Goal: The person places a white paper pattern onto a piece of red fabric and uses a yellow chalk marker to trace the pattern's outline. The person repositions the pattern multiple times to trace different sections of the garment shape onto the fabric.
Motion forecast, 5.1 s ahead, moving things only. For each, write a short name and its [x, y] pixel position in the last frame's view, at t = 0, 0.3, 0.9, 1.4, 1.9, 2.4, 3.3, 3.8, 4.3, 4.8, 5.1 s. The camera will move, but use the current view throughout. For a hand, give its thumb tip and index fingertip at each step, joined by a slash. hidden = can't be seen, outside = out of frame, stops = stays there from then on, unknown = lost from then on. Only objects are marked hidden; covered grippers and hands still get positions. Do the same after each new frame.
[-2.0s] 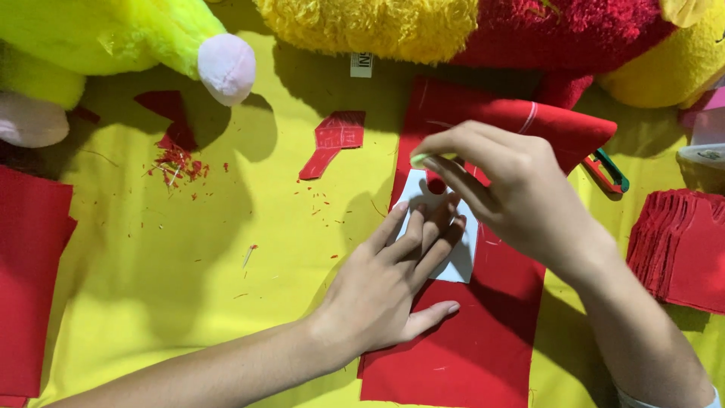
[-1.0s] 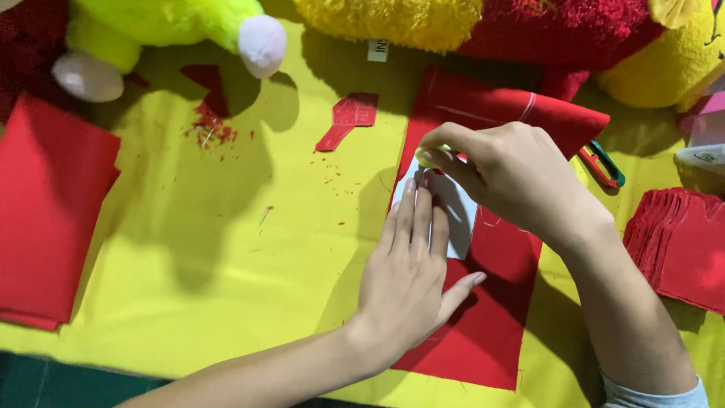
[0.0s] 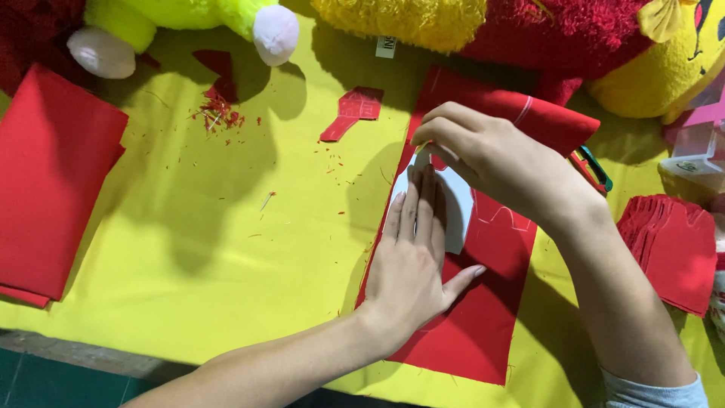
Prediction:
yellow tailor's chalk: [423, 147] [419, 146] [405, 171] [402, 164] [404, 173] [398, 178] [405, 184] [398, 185] [391, 197] hidden hidden
left hand: [482, 271]/[429, 204] [484, 271]/[432, 197] [479, 273]/[426, 222] [475, 271]/[425, 235] [478, 269]/[438, 197] [478, 269]/[432, 201] [477, 266]/[434, 195] [480, 266]/[433, 193] [479, 266]/[433, 193] [477, 263]/[426, 200] [476, 261]/[414, 221]
right hand: [437, 153]/[417, 144] [435, 155]/[416, 146] [448, 178]/[403, 161] [410, 172]/[400, 161] [416, 176]/[402, 171] [408, 185]/[397, 173] [409, 190]/[400, 185] [405, 191]/[395, 183] [398, 204]/[390, 195] [393, 220]/[383, 210] [386, 234]/[381, 228]

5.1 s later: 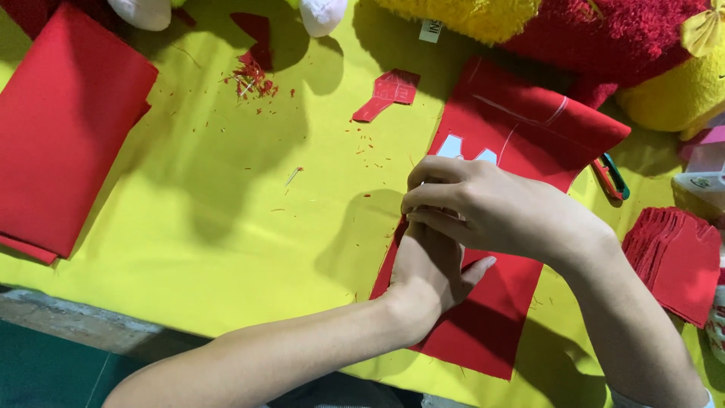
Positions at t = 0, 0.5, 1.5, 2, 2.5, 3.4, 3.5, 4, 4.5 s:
white paper garment pattern: [451, 193] [450, 192] [466, 192] [461, 198] [494, 124] [461, 193] [469, 229] [464, 318] [448, 297]
yellow tailor's chalk: hidden hidden [495, 219] [514, 214] [596, 187] [580, 193] [578, 193] [580, 193] [569, 199]
left hand: [490, 257]/[429, 213] [489, 248]/[466, 172] [454, 200]/[483, 162] [438, 231]/[467, 153] [436, 133]/[462, 123] [443, 182]/[469, 159] [457, 220]/[482, 180] [459, 346]/[483, 306] [424, 336]/[462, 282]
right hand: [414, 219]/[407, 214] [423, 234]/[406, 229] [509, 215]/[509, 204] [528, 208]/[521, 199] [625, 183]/[611, 175] [599, 187]/[588, 175] [598, 186]/[586, 173] [600, 185]/[587, 175] [589, 191]/[573, 181]

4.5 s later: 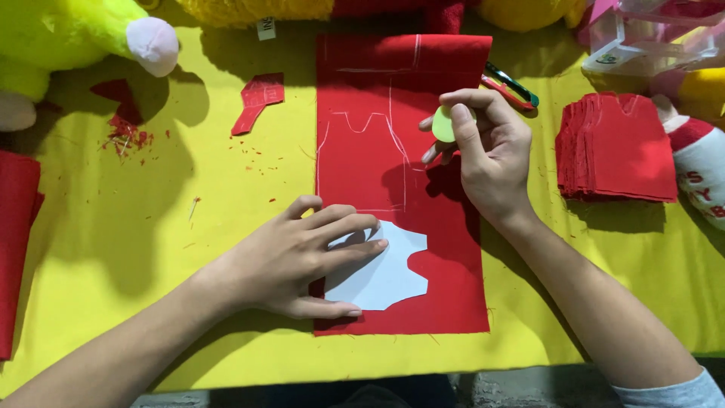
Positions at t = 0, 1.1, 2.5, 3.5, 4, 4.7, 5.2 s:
white paper garment pattern: [374, 266] [368, 257] [446, 239] [442, 243] [445, 246] stops
yellow tailor's chalk: [446, 124] [442, 126] [489, 149] stops
left hand: [361, 314]/[384, 246] [362, 316]/[381, 263] [449, 331]/[446, 231] [448, 351]/[453, 255] [448, 351]/[455, 257] [442, 350]/[456, 261] [412, 274]/[423, 226]
right hand: [455, 107]/[444, 105] [452, 108]/[438, 109] [504, 126]/[482, 128] [500, 123]/[478, 131] [500, 123]/[479, 129] stops

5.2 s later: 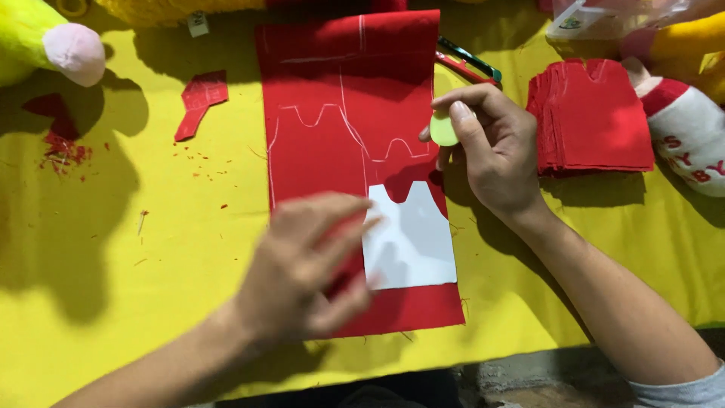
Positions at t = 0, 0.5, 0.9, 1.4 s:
white paper garment pattern: [409, 240] [409, 240] [411, 242] [381, 250]
left hand: [372, 272]/[379, 220] [311, 182]/[318, 180] [407, 334]/[429, 266] [386, 305]/[403, 246]

